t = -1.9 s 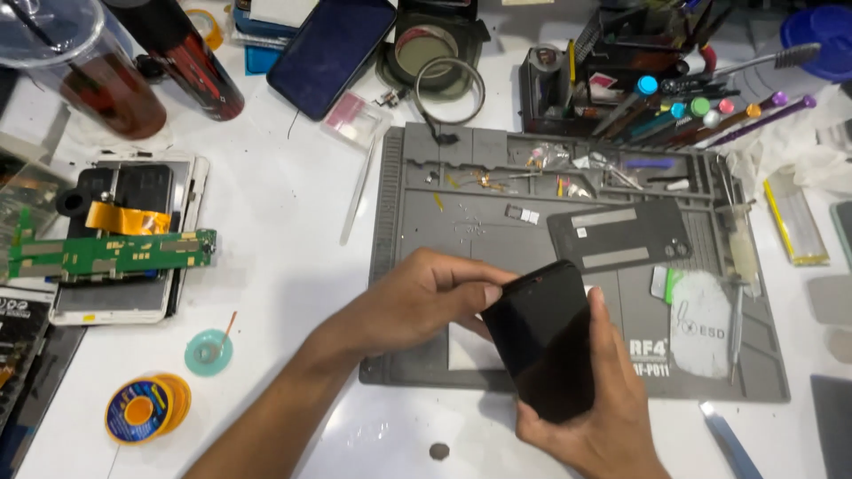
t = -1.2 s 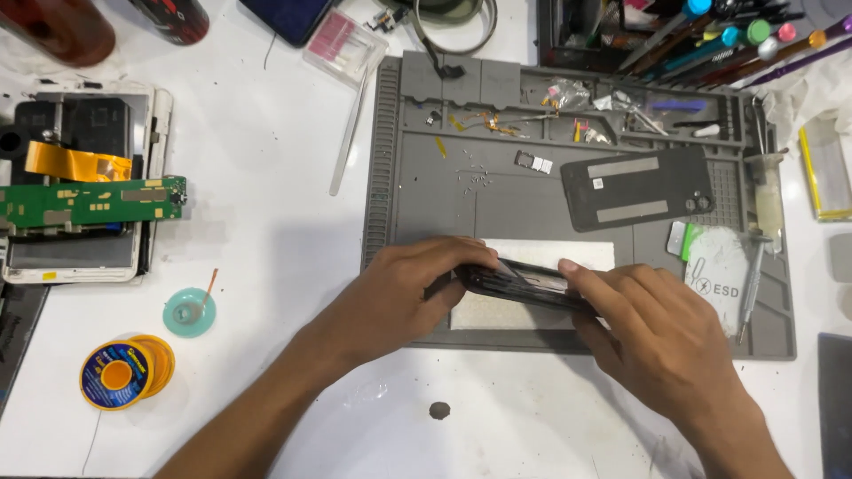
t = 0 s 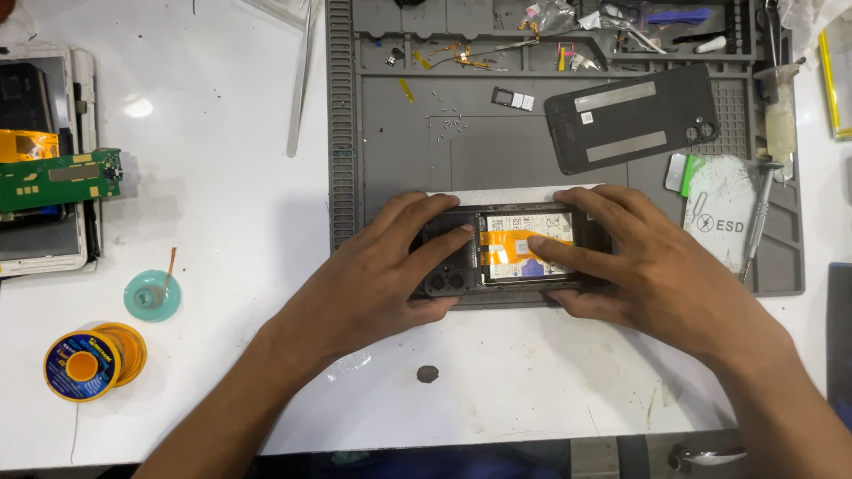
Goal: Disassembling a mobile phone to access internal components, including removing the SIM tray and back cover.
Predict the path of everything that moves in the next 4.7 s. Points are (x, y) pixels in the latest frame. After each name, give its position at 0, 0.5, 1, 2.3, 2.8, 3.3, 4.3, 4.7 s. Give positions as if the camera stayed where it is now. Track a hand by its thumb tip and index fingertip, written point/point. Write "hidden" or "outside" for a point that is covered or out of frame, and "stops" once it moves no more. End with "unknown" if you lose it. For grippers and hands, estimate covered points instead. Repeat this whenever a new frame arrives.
black smartphone body: (514, 250) (515, 252) (518, 249) (492, 252) (558, 264) (615, 262) (624, 259) (541, 238)
black plastic phone midframe: (509, 250) (510, 252) (512, 249) (479, 253) (567, 263) (638, 260) (636, 258) (534, 237)
left hand: (452, 295)/(464, 229) (452, 298)/(468, 226) (452, 298)/(468, 213) (431, 302)/(443, 196) (546, 363)/(544, 150) (622, 360)/(617, 131) (609, 350)/(622, 141) (472, 296)/(461, 149)
right hand: (558, 298)/(538, 244) (558, 304)/(546, 241) (556, 303)/(552, 211) (491, 309)/(490, 190) (569, 332)/(586, 162) (637, 340)/(631, 166) (623, 336)/(638, 159) (536, 308)/(531, 151)

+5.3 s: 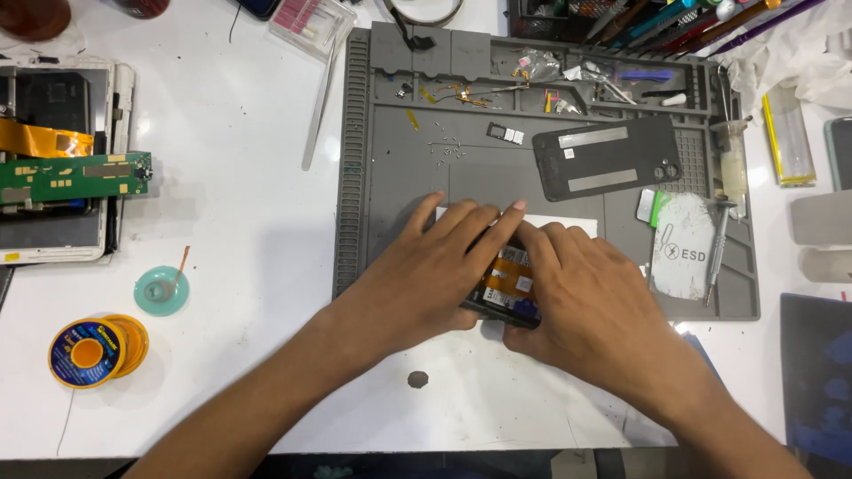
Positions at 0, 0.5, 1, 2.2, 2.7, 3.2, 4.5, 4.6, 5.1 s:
black smartphone body: (509, 282) (549, 282) (518, 248) (562, 272) (550, 270) (545, 275) (583, 408) (582, 407) (563, 397)
black plastic phone midframe: (506, 286) (552, 285) (518, 248) (558, 257) (542, 247) (532, 246) (674, 315) (673, 314) (645, 312)
left hand: (472, 320)/(512, 205) (487, 208)/(553, 190) (530, 241)/(533, 213) (512, 319)/(547, 272) (497, 288)/(538, 228) (504, 290)/(534, 232) (662, 301)/(663, 291) (663, 309)/(661, 294) (644, 329)/(649, 291)
right hand: (509, 330)/(521, 229) (578, 258)/(555, 270) (528, 280)/(535, 240) (568, 306)/(571, 266) (551, 294)/(573, 244) (545, 283)/(569, 240) (587, 361)/(568, 332) (582, 363)/(563, 337) (580, 364)/(565, 348)

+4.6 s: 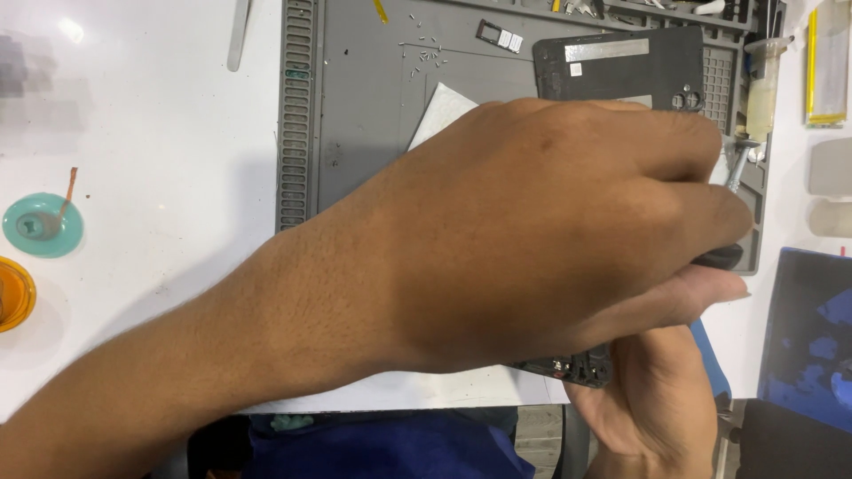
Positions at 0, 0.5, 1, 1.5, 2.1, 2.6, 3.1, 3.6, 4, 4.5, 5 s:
black smartphone body: (566, 363) (546, 352) (543, 272) (544, 262) (540, 266) (541, 260) (537, 256) (537, 253) (534, 256) (532, 265) (543, 187)
black plastic phone midframe: (716, 255) (674, 253) (593, 214) (601, 199) (603, 197) (608, 189) (600, 178) (601, 169) (591, 156) (525, 92) outside
left hand: (702, 249)/(701, 228) (672, 275)/(686, 223) (540, 249)/(571, 253) (546, 335)/(550, 212) (556, 367)/(547, 205) (554, 364)/(550, 189) (550, 360)/(546, 190) (549, 362)/(541, 173) (547, 364)/(532, 176) (492, 337)/(399, 92) outside
right hand: (570, 314)/(551, 283) (569, 315)/(553, 297) (579, 271)/(546, 224) (581, 265)/(535, 225) (588, 282)/(538, 238) (593, 252)/(564, 213) (567, 219)/(527, 160) (558, 201)/(521, 140) (570, 232)/(542, 168) (579, 276)/(545, 248) (546, 259)/(580, 150)

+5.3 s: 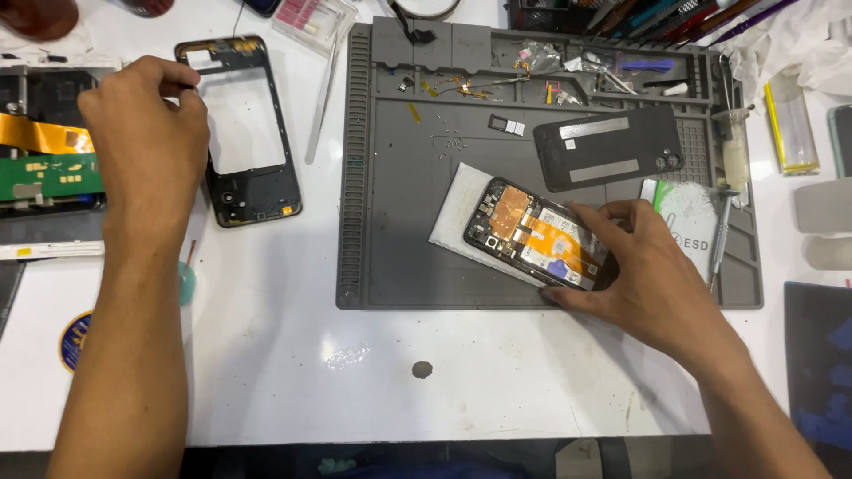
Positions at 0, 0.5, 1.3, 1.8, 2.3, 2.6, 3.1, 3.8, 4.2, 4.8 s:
black smartphone body: (543, 238) (529, 230) (515, 249) (516, 251) (516, 250) (516, 250) (513, 250) (504, 251) (503, 250) (491, 254)
left hand: (173, 95)/(195, 82) (413, 213)/(406, 117) (448, 293)/(438, 249) (445, 288)/(441, 254) (446, 288)/(438, 250) (442, 290)/(438, 251) (441, 288)/(435, 253) (442, 288)/(463, 244) (443, 284)/(472, 250) (444, 284)/(470, 255)
right hand: (547, 298)/(570, 205) (543, 292)/(555, 198) (559, 304)/(586, 195) (564, 299)/(615, 206) (566, 299)/(611, 208) (564, 300)/(609, 211) (560, 300)/(598, 215) (555, 304)/(586, 219) (553, 299)/(586, 222) (496, 249)/(485, 236)

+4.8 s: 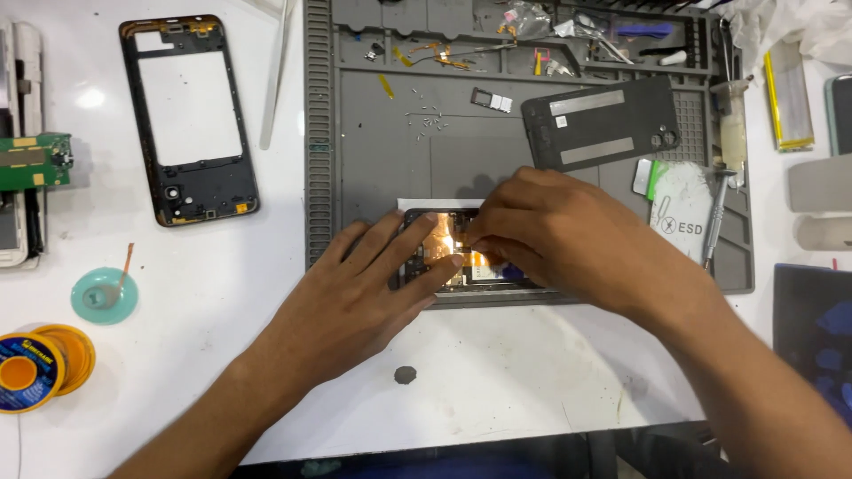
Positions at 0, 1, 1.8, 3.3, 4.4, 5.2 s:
left hand: (427, 286)/(456, 256) (404, 280)/(446, 264) (420, 285)/(448, 250) (427, 298)/(448, 240) (428, 305)/(447, 209) (429, 305)/(444, 210)
right hand: (485, 248)/(472, 233) (448, 227)/(429, 235) (565, 181)/(560, 174) (542, 300)/(582, 243) (561, 296)/(564, 217) (566, 298)/(566, 236)

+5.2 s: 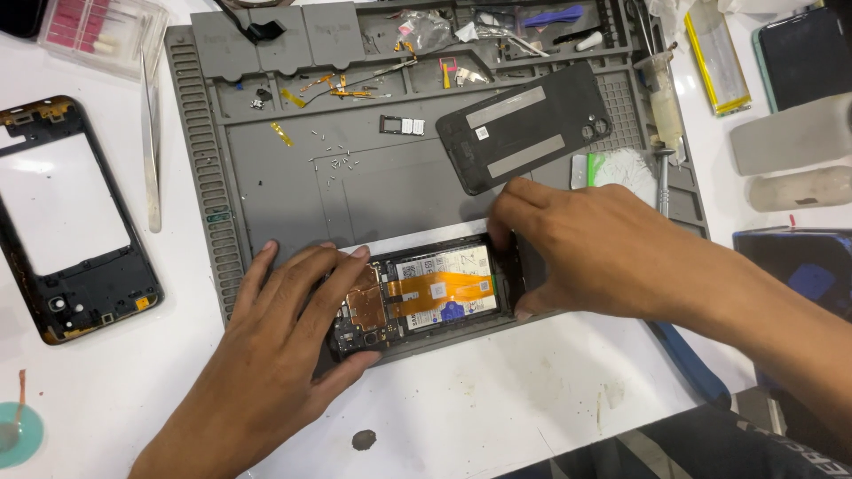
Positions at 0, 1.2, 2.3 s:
black smartphone body: (423, 294) (433, 276) (431, 276)
left hand: (375, 356)/(364, 257) (474, 324)/(487, 260) (472, 324)/(476, 250)
right hand: (522, 316)/(510, 249) (655, 311)/(633, 290) outside

